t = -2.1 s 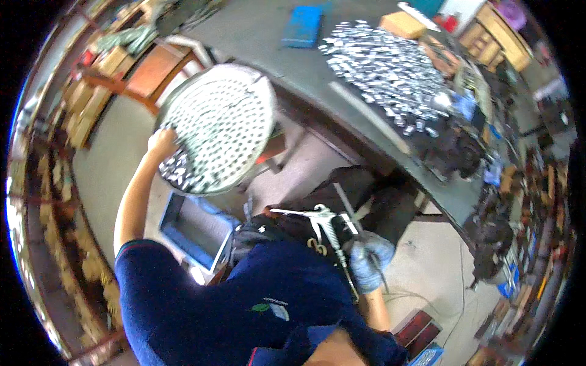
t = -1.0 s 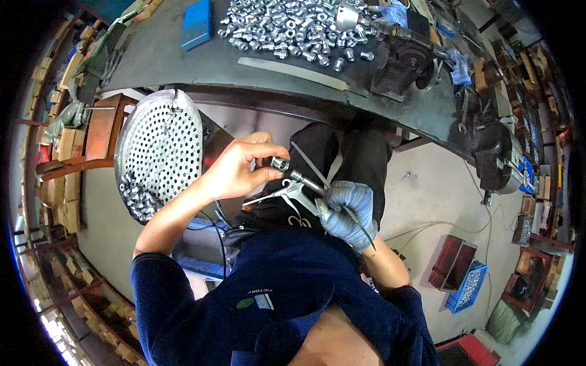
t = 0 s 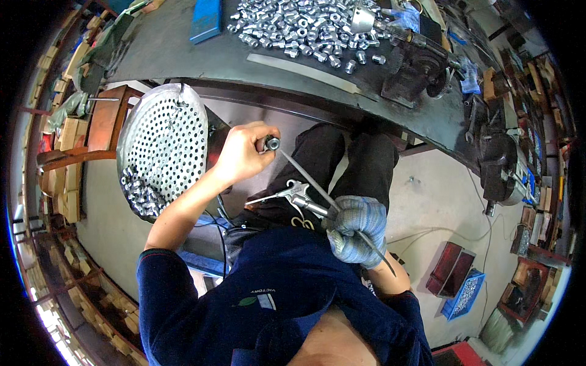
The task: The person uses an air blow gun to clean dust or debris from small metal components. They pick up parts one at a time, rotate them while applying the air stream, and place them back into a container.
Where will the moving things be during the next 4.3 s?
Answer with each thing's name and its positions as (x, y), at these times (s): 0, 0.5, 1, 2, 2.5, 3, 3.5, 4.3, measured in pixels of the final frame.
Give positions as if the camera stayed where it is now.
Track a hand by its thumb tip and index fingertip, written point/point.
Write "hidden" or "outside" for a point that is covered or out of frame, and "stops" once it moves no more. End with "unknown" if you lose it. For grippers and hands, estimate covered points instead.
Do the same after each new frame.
thin metal hand file: (333, 204) (325, 193) (351, 194) (324, 190) (317, 194) (327, 189) (335, 203) (356, 193)
cylindrical metal plug gauge: (313, 207) (299, 177) (335, 189) (314, 187) (298, 192) (311, 185) (315, 205) (338, 188)
small silver metal fitting: (272, 144) (300, 155) (341, 46) hidden hidden hidden hidden hidden
small silver metal fitting: hidden hidden hidden hidden (230, 151) (290, 169) (278, 149) (306, 98)
left hand: (271, 151)/(276, 139) (297, 161)/(303, 147) (343, 57)/(343, 45) (139, 166)/(133, 166) (218, 141)/(231, 145) (291, 176)/(295, 169) (278, 156)/(284, 142) (311, 105)/(312, 93)
right hand: (322, 229)/(342, 234) (302, 198)/(316, 204) (336, 210)/(345, 217) (322, 206)/(333, 211) (303, 210)/(321, 215) (306, 203)/(325, 210) (325, 220)/(340, 229) (340, 206)/(351, 216)

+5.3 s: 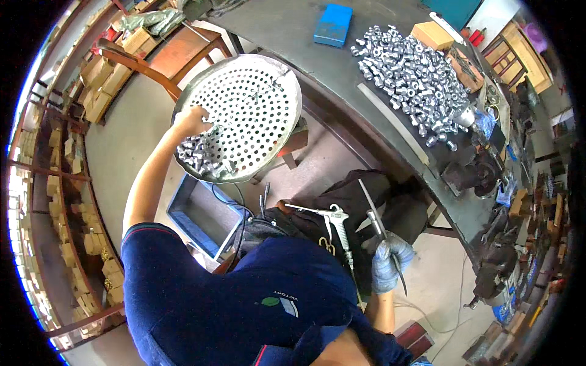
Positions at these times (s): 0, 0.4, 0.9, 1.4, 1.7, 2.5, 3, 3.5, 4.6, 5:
thin metal hand file: (383, 230) (380, 234) (379, 233) (379, 231) (380, 245) (387, 232) (391, 241) (379, 232) (377, 236) (371, 229)
cylindrical metal plug gauge: (376, 224) (371, 226) (367, 222) (368, 215) (364, 238) (375, 224) (382, 234) (370, 225) (361, 222) (360, 222)
small silver metal fitting: hidden (251, 110) (354, 197) (358, 191) (344, 172) (368, 157) hidden hidden hidden hidden
left hand: (208, 126)/(206, 119) (251, 119)/(255, 114) (356, 185)/(353, 196) (353, 199)/(362, 187) (342, 180)/(351, 169) (368, 163)/(375, 154) (421, 103)/(423, 94) (202, 135)/(206, 124) (343, 181)/(349, 197) (351, 193)/(347, 204)
right hand: (379, 241)/(374, 248) (373, 241)/(374, 252) (359, 236)/(369, 249) (365, 232)/(373, 244) (367, 257)/(375, 267) (369, 238)/(376, 248) (378, 249)/(379, 258) (372, 240)/(371, 248) (356, 243)/(370, 253) (351, 235)/(365, 248)

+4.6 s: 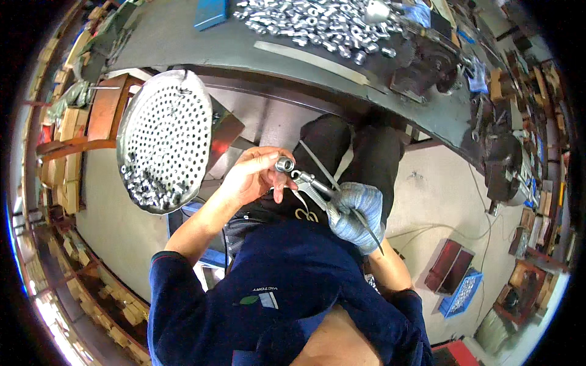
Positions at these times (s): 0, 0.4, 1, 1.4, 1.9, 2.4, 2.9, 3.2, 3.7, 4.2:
thin metal hand file: (339, 190) (330, 184) (334, 182) (349, 186) (331, 193) (357, 180) (351, 186) (339, 189) (336, 188) (332, 188)
cylindrical metal plug gauge: (314, 183) (314, 183) (317, 180) (331, 181) (307, 191) (339, 175) (337, 182) (324, 183) (322, 184) (313, 184)
small silver metal fitting: (285, 165) (293, 171) (301, 170) (275, 137) (285, 144) (305, 81) hidden hidden hidden hidden
left hand: (271, 151)/(291, 162) (287, 158)/(294, 169) (300, 168)/(304, 166) (279, 149)/(284, 133) (284, 152)/(290, 138) (309, 89)/(309, 79) (280, 40)/(278, 24) (143, 147)/(141, 128) (149, 173)/(144, 170) (228, 148)/(227, 133)
right hand: (319, 207)/(339, 211) (310, 201)/(333, 207) (314, 196)/(332, 204) (337, 199)/(346, 211) (313, 205)/(329, 212) (338, 194)/(348, 201) (340, 202)/(346, 208) (334, 197)/(337, 206) (330, 200)/(335, 208) (320, 201)/(334, 207)

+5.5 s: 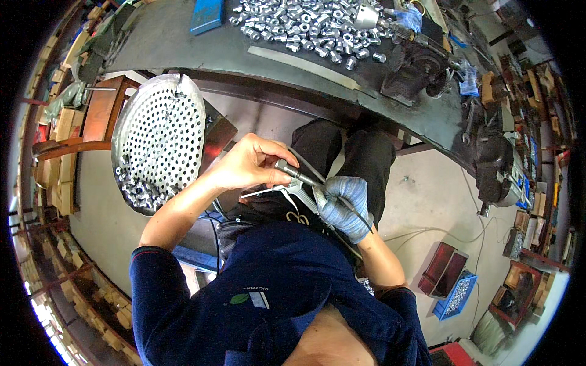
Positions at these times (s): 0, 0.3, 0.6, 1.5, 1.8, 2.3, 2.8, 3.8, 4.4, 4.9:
silver air blow gun: (295, 188) (295, 188) (295, 188) (284, 208) (282, 210) (298, 222) (306, 218) (309, 224) stops
thin metal hand file: (325, 182) (327, 184) (332, 180) (310, 202) (303, 200) (325, 214) (338, 215) stops
cylindrical metal plug gauge: (307, 179) (308, 180) (319, 178) (299, 207) (293, 208) (313, 213) (324, 208) stops
small silver metal fitting: (283, 166) (279, 158) (257, 168) (282, 188) (285, 193) (252, 171) (258, 184) (262, 172) (267, 177) (262, 169)
left hand: (288, 183)/(297, 164) (280, 159)/(284, 153) (260, 173)/(262, 166) (291, 176)/(292, 174) (289, 184)/(291, 183) (254, 159)/(260, 170) (261, 171)/(265, 176) (268, 162)/(270, 174) (272, 167)/(273, 179) (270, 158)/(270, 172)
right hand: (308, 193)/(321, 199) (310, 197)/(326, 203) (315, 189)/(320, 191) (304, 217)/(303, 219) (289, 221)/(294, 223) (312, 237)/(324, 234) (327, 221)/(333, 232) stops

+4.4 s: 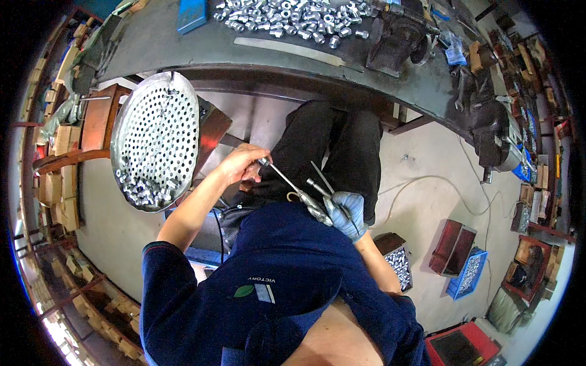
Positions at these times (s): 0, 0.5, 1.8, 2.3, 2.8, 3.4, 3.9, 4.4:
silver air blow gun: (311, 205) (312, 204) (309, 175) stops
thin metal hand file: (332, 192) (335, 193) (305, 164) (321, 168) (335, 160) (347, 153) (339, 151) (341, 137)
cylindrical metal plug gauge: (320, 188) (321, 188) (291, 166) (300, 159) (314, 140) (330, 143) (326, 150) (328, 144)
small silver metal fitting: (264, 161) (258, 154) (272, 157) (284, 147) (305, 102) (309, 129) (309, 132) (311, 127)
left hand: (268, 150)/(269, 163) (265, 142)/(266, 156) (272, 150)/(278, 156) (285, 145)/(289, 147) (293, 96)/(308, 96) (306, 119)/(315, 124) (320, 133)/(321, 139) (319, 131)/(322, 132)
right hand: (323, 200)/(333, 209) (326, 201)/(334, 209) (289, 183)/(303, 187) (303, 167)/(306, 178) (318, 153)/(316, 163) (336, 160)/(341, 171) (321, 163)/(334, 172) (332, 151)/(339, 171)

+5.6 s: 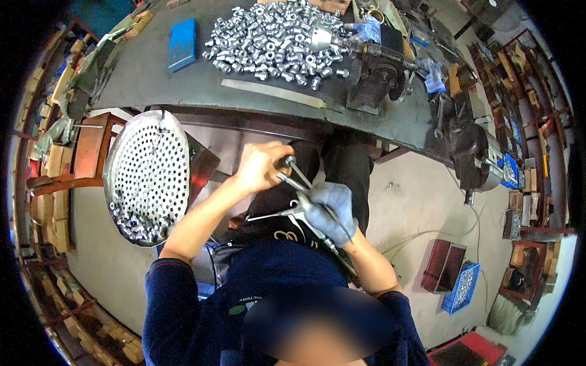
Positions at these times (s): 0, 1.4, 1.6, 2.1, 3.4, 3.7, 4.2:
thin metal hand file: (317, 195) (309, 204) (297, 207) (292, 205) (292, 219) (287, 215) (317, 206)
cylindrical metal plug gauge: (294, 184) (297, 199) (282, 206) (274, 205) (271, 223) (260, 203) (299, 202)
small silver metal fitting: hidden (166, 212) (214, 197) (249, 195) (238, 179) (263, 183) (292, 56)
left hand: (284, 167)/(289, 150) (172, 219)/(173, 207) (217, 208)/(216, 194) (248, 207)/(254, 193) (244, 182)/(247, 171) (262, 185)/(266, 175) (300, 69)/(297, 54)
right hand: (299, 200)/(310, 207) (302, 209)/(308, 220) (286, 224)/(306, 228) (274, 223)/(298, 225) (286, 243)/(303, 243) (267, 222)/(285, 224) (303, 221)/(316, 227)

